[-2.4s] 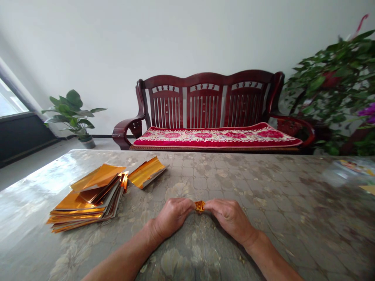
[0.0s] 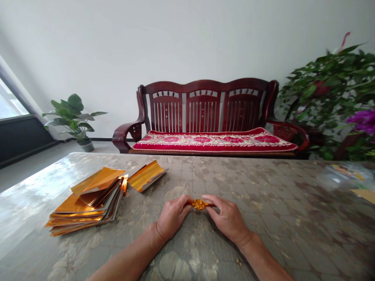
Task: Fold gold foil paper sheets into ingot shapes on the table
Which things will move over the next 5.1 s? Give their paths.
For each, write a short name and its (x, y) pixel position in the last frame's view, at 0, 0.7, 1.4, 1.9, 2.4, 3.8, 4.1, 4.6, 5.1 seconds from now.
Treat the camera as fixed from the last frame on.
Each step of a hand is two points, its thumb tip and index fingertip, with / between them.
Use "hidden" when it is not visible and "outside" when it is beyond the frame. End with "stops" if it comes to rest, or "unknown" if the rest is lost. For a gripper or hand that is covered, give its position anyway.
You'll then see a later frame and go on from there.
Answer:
gold foil paper ingot: (199, 205) (202, 204) (200, 205) (197, 201) (197, 200) (195, 204) (198, 207) (199, 215) (192, 194)
left hand: (190, 205)/(193, 204) (188, 206)/(191, 200) (189, 207)/(193, 208) (193, 209)/(192, 197) (187, 191)/(188, 189) (192, 198)/(188, 186) (194, 207)/(196, 193) (195, 209)/(198, 199) (187, 187)/(179, 183)
right hand: (209, 206)/(202, 198) (213, 208)/(204, 193) (215, 213)/(203, 199) (207, 204)/(203, 202) (209, 203)/(203, 197) (205, 198)/(200, 192) (200, 201)/(201, 206) (203, 204)/(200, 209) (209, 195)/(203, 187)

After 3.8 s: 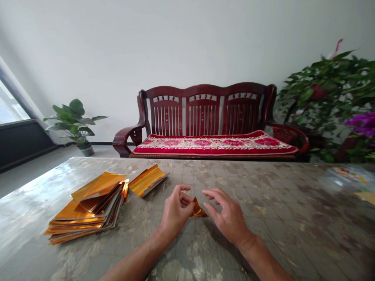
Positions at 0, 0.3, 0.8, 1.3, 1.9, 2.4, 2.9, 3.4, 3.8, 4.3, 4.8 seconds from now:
gold foil paper ingot: (197, 209) (200, 212) (202, 220) (193, 199) (194, 201) (191, 200) (189, 201) (190, 201) (189, 200) (202, 192) (227, 187)
left hand: (193, 203)/(189, 191) (196, 212)/(198, 198) (198, 215)/(200, 204) (189, 192)/(181, 188) (190, 192)/(180, 187) (203, 207)/(188, 188) (200, 207)/(192, 197) (201, 207)/(194, 200) (200, 205)/(191, 194) (200, 208)/(189, 190) (193, 205)/(187, 192)
right hand: (207, 203)/(202, 196) (202, 206)/(203, 212) (205, 209)/(203, 215) (211, 200)/(205, 191) (203, 201)/(201, 195) (201, 204)/(198, 203) (204, 210)/(198, 203) (206, 208)/(195, 200) (207, 209)/(200, 199) (218, 200)/(211, 197) (241, 194)/(235, 194)

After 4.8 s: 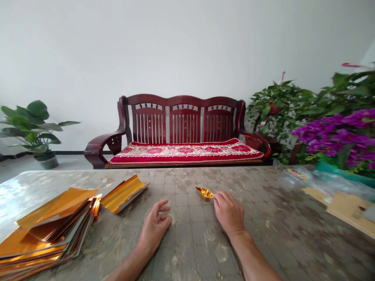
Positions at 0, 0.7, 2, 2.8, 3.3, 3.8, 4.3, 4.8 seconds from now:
gold foil paper ingot: (206, 193) (204, 197) (224, 186) stops
gold foil sheet with white back: (124, 194) (124, 194) (124, 194) (122, 188) (165, 196) (182, 222) (183, 206) (178, 213)
left hand: (173, 216)/(167, 202) (169, 213)/(167, 203) (160, 201)/(161, 209) (129, 193)/(132, 195) (156, 213)/(166, 209) (176, 239)/(188, 242) (164, 216)/(165, 195) (164, 229)/(177, 215)
right hand: (218, 199)/(213, 199) (213, 198)/(210, 193) (217, 192)/(216, 190) (203, 202)/(203, 206) (203, 201)/(200, 202) (194, 210)/(193, 193) (201, 203)/(193, 202) (198, 220)/(186, 221)

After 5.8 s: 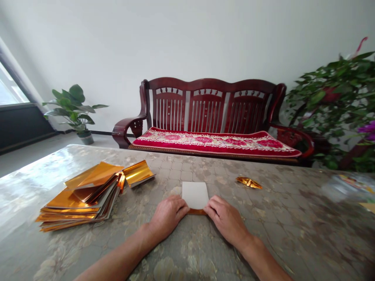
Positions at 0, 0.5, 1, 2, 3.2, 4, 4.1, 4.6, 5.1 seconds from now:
gold foil sheet with white back: (195, 197) (195, 197) (195, 197) (195, 197) (194, 197) (194, 193) (194, 193) (206, 191) (204, 186)
left hand: (189, 206)/(184, 214) (186, 206)/(181, 212) (186, 207)/(180, 212) (188, 206)/(187, 202) (188, 213)/(183, 213) (185, 209)/(185, 211) (185, 207)/(184, 209) (189, 195)/(184, 197) (193, 192)/(191, 193)
right hand: (205, 206)/(208, 214) (206, 207)/(208, 213) (206, 208)/(208, 213) (206, 207)/(205, 204) (204, 212)/(201, 210) (201, 210)/(201, 209) (202, 208)/(202, 208) (214, 196)/(209, 192) (203, 210)/(193, 204)

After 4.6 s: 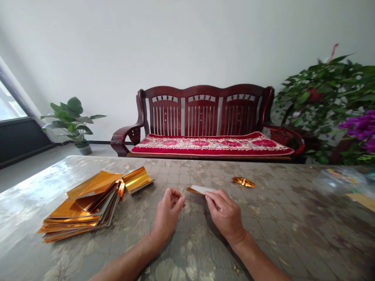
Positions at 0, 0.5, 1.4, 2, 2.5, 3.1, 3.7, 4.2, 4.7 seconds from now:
gold foil sheet with white back: (202, 191) (199, 187) (191, 199) (190, 199) (190, 198) stops
left hand: (186, 197)/(181, 199) (190, 194)/(189, 195) (185, 205)/(185, 212) (182, 204)/(181, 209) (182, 204)/(180, 208) (182, 204)/(179, 207) (183, 204)/(182, 205) (182, 219)/(187, 215) (183, 211)/(184, 212)
right hand: (209, 196)/(204, 193) (199, 210)/(190, 205) (199, 207)/(198, 211) (201, 203)/(199, 208) (201, 203)/(200, 207) (200, 204)/(200, 207) (200, 204)/(200, 207) (196, 215)/(191, 215) (199, 212)/(201, 213)

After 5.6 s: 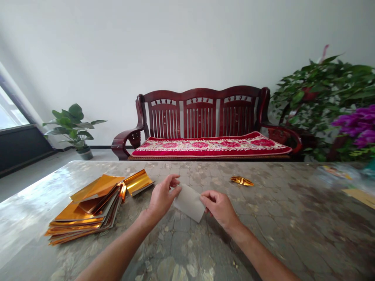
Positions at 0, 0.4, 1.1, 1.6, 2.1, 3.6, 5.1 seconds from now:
gold foil sheet with white back: (189, 202) (193, 194) (197, 199) (197, 197) (194, 198) stops
left hand: (179, 188)/(180, 182) (193, 199)/(196, 194) (186, 198)/(191, 196) (186, 198)/(190, 196) (187, 205)/(191, 203) (186, 207)/(186, 210) (188, 203)/(186, 201)
right hand: (201, 196)/(199, 201) (196, 200)/(193, 195) (208, 197)/(201, 191) (210, 199)/(200, 195) (205, 205)/(197, 202) (203, 205)/(203, 208) (202, 204)/(204, 205)

